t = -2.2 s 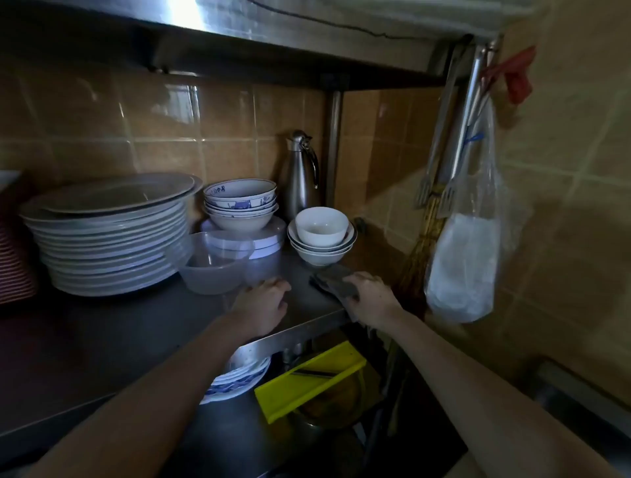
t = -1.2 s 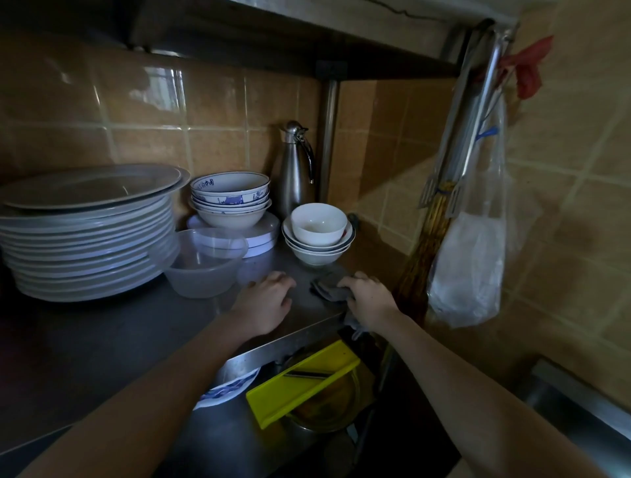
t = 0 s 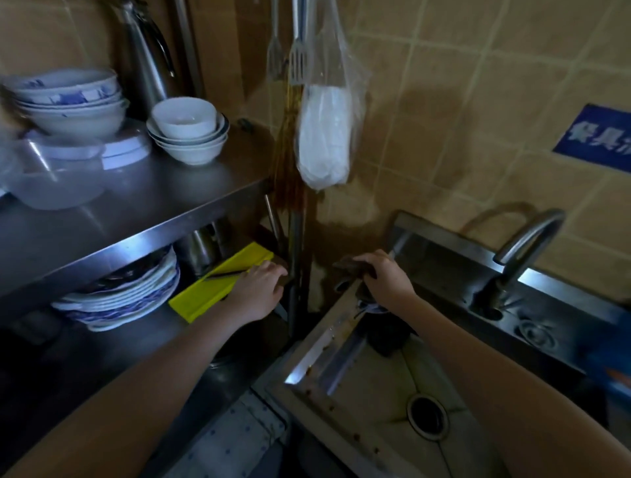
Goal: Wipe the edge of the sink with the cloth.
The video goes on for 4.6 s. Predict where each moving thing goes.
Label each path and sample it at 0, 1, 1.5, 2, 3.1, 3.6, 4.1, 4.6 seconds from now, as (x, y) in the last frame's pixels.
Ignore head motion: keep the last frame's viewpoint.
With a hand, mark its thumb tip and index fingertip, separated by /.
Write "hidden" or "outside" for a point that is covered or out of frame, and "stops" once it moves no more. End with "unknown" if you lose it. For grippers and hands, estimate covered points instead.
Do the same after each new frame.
grey-brown cleaning cloth: (353, 273) (326, 330) (328, 326) (343, 308) (363, 286) (379, 268) (378, 272) (388, 260)
left hand: (282, 284)/(286, 270) (285, 330)/(290, 320) (294, 329)/(300, 320) (314, 344)/(319, 322) (332, 315)/(339, 299) (335, 312)/(342, 297) (339, 307)/(345, 292) (363, 287)/(368, 275)
right hand: (366, 272)/(351, 260) (333, 339)/(324, 328) (336, 336)/(327, 325) (351, 321)/(342, 310) (368, 301)/(362, 289) (384, 278)/(378, 269) (381, 283)/(376, 273) (392, 271)/(385, 262)

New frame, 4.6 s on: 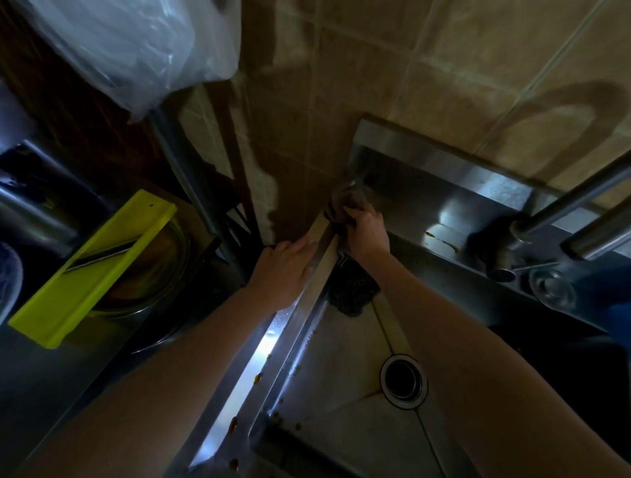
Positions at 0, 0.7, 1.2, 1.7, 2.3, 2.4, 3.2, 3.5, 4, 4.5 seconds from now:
grey-brown cleaning cloth: (346, 204) (442, 236) (432, 226) (367, 208) (322, 264) (314, 279) (281, 343) (284, 336) (250, 398) (254, 390)
left hand: (310, 262)/(316, 236) (330, 255)/(336, 236) (325, 259)/(331, 241) (289, 268)/(291, 247) (265, 315)/(276, 287) (263, 321)/(272, 292) (229, 379)/(237, 344) (206, 406)/(214, 363) (196, 440)/(202, 395) (189, 475)/(181, 423)
right hand: (354, 221)/(343, 205) (438, 265)/(440, 240) (427, 251)/(427, 234) (373, 224)/(363, 209) (331, 278)/(316, 263) (323, 296)/(307, 279) (295, 360)/(280, 341) (301, 353)/(283, 334) (270, 422)/(249, 400) (275, 412)/(255, 390)

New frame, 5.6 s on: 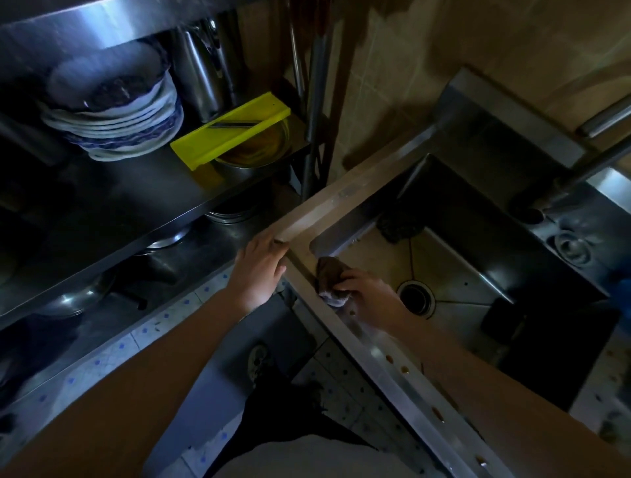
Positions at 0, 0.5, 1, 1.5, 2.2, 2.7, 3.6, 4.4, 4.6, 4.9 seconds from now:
grey-brown cleaning cloth: (331, 279) (306, 255) (352, 308) (345, 301) (402, 355) (407, 364) (461, 408) (478, 431) (489, 444) outside
left hand: (284, 264)/(290, 240) (278, 261)/(282, 243) (297, 257)/(306, 238) (315, 270)/(328, 261) (340, 317)/(354, 291) (342, 319)/(357, 293) (393, 347)/(401, 323) (416, 376)/(429, 356) (424, 394)/(436, 369) (424, 404)/(436, 380)
right hand: (350, 295)/(332, 286) (326, 273)/(312, 261) (356, 317)/(355, 329) (344, 306)/(348, 291) (391, 369)/(397, 353) (393, 356)/(412, 350) (430, 421)/(449, 407) (435, 430)/(446, 416) (449, 451)/(460, 440) outside

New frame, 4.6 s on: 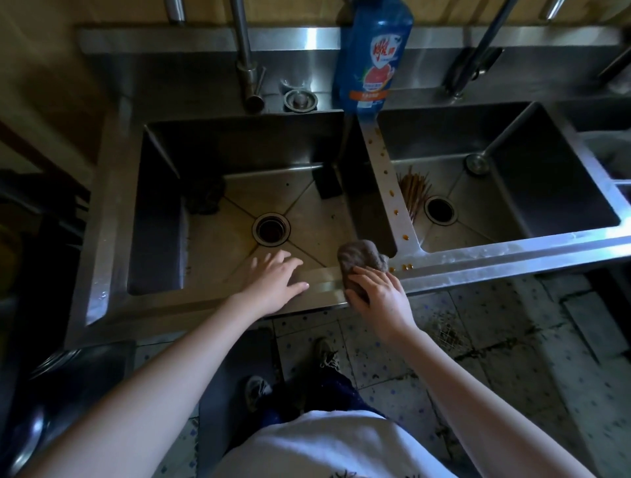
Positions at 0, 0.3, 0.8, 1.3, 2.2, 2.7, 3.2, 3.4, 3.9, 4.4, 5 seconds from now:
grey-brown cleaning cloth: (360, 261) (392, 254) (418, 244) (409, 233) (379, 166) (376, 152) (379, 165) (377, 158) (367, 132) (374, 148) (368, 140)
left hand: (308, 281)/(302, 258) (315, 286)/(310, 264) (341, 288)/(334, 262) (360, 271)/(357, 257) (359, 243)/(357, 232) (355, 253)/(345, 243) (351, 258)/(342, 248) (350, 258)/(338, 246) (346, 259)/(324, 251) (345, 257)/(322, 250) (347, 258)/(329, 249)
right hand: (348, 291)/(350, 277) (390, 286)/(391, 274) (414, 276)/(424, 249) (407, 265)/(409, 236) (387, 190)/(382, 168) (381, 174)/(377, 153) (385, 190)/(381, 168) (385, 180)/(378, 159) (377, 153)/(366, 136) (385, 168)/(371, 152) (378, 155)/(363, 142)

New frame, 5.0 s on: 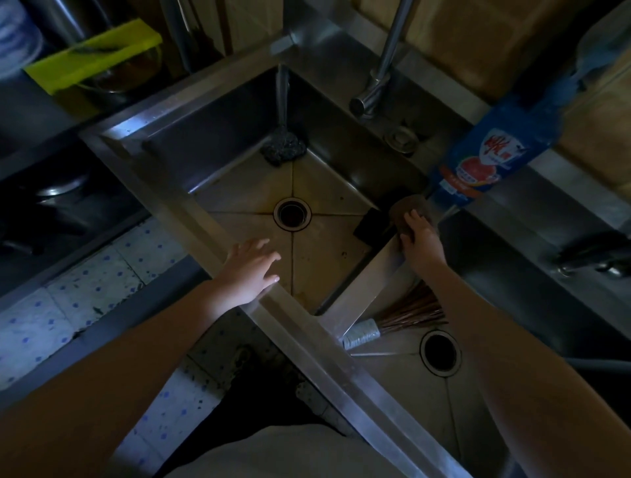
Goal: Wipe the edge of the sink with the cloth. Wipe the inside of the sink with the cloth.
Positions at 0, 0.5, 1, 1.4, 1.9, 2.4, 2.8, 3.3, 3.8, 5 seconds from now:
grey-brown cleaning cloth: (410, 213) (391, 237) (363, 272) (325, 267) (292, 233) (293, 214) (282, 195) (263, 171) (250, 136) (192, 145)
left hand: (280, 273)/(279, 254) (301, 270)/(298, 255) (299, 267)/(297, 252) (272, 250)/(274, 235) (223, 194)/(234, 187) (222, 167)/(233, 154) (211, 142)/(222, 129) (211, 103)/(226, 89) (220, 99)/(231, 85) (216, 88)/(230, 83)
right hand: (405, 232)/(406, 212) (384, 263)/(384, 238) (355, 295)/(349, 275) (337, 269)/(333, 256) (308, 236)/(309, 226) (306, 217)/(306, 210) (295, 195)/(296, 193) (272, 169)/(274, 172) (249, 144)/(251, 140) (188, 144)/(186, 149)

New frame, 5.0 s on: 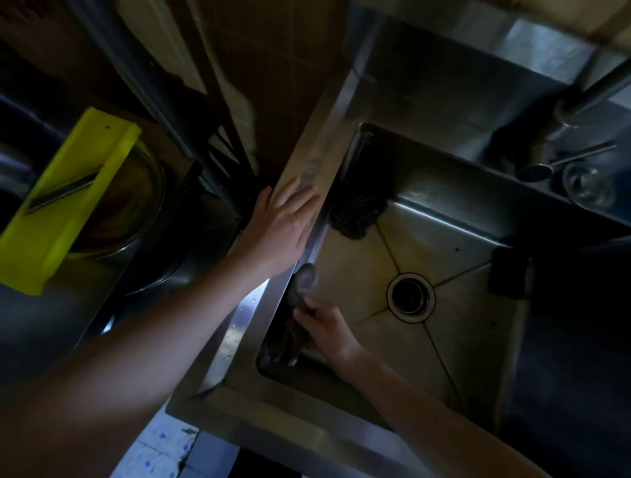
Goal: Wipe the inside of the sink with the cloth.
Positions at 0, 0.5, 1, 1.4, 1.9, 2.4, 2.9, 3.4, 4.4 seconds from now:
grey-brown cleaning cloth: (297, 306) (307, 272) (342, 191) (289, 327) (286, 332) (325, 224) (298, 288) (300, 284) (288, 326)
left hand: (307, 219)/(316, 197) (289, 216)/(300, 190) stops
right hand: (294, 312)/(289, 314) (308, 273)/(303, 278) (334, 197)/(334, 176) (288, 330)/(277, 326) (284, 322)/(279, 327) (320, 228)/(315, 216) (297, 293)/(288, 292) (303, 289)/(294, 285) (289, 316)/(287, 322)

